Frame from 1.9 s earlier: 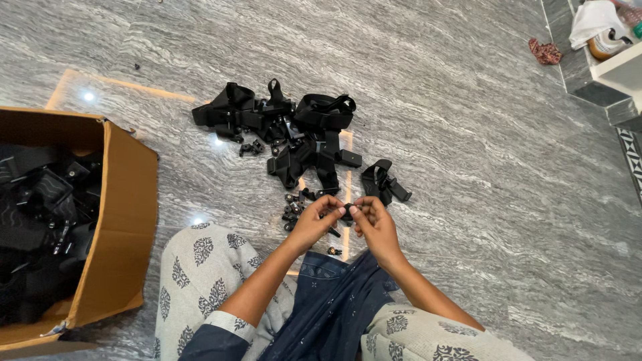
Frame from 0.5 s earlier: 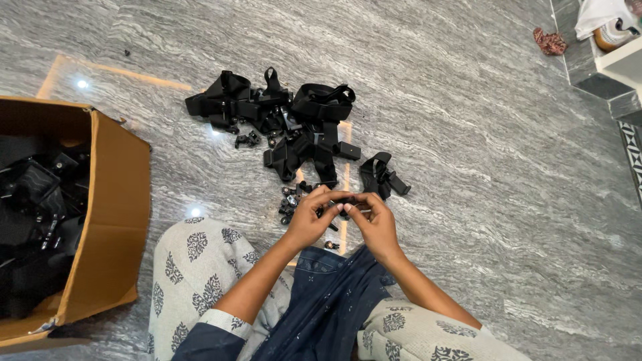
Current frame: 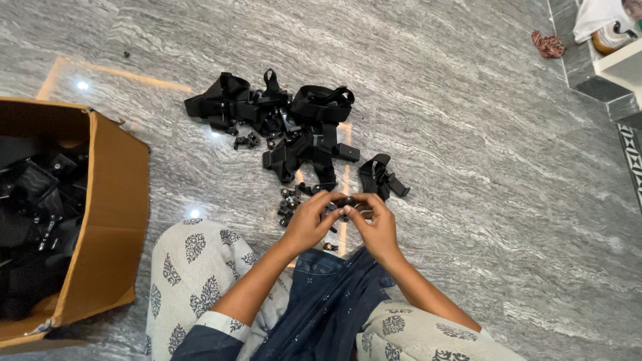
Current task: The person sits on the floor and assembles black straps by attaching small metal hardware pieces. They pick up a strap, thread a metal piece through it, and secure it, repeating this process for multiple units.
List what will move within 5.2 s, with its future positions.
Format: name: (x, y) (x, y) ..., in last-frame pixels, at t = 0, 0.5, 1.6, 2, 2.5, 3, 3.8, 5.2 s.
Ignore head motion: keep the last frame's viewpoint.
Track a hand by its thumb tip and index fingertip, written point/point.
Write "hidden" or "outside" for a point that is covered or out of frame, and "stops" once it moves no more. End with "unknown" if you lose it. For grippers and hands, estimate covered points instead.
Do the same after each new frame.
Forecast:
left hand: (344, 210)/(343, 196) (340, 211)/(340, 192) (335, 210)/(340, 189) (331, 209)/(342, 190) (333, 209)/(343, 195) (336, 209)/(344, 197) (338, 208)/(343, 197) (330, 207)/(343, 199)

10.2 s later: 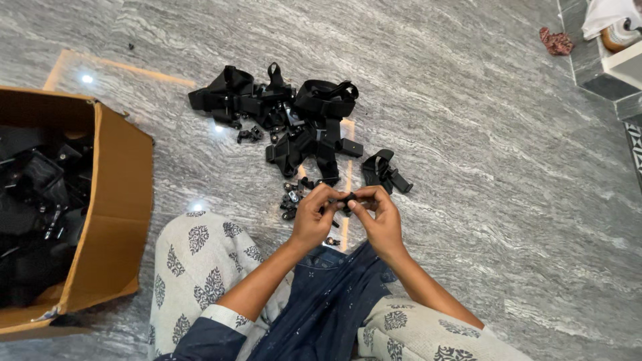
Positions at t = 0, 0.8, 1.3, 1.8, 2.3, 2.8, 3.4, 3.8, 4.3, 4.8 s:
left hand: (335, 205)/(344, 199) (339, 202)/(346, 191) (336, 202)/(343, 194) (338, 204)/(344, 188) (337, 204)/(340, 183) (338, 204)/(339, 180) (340, 205)/(339, 181) (338, 203)/(343, 192) stops

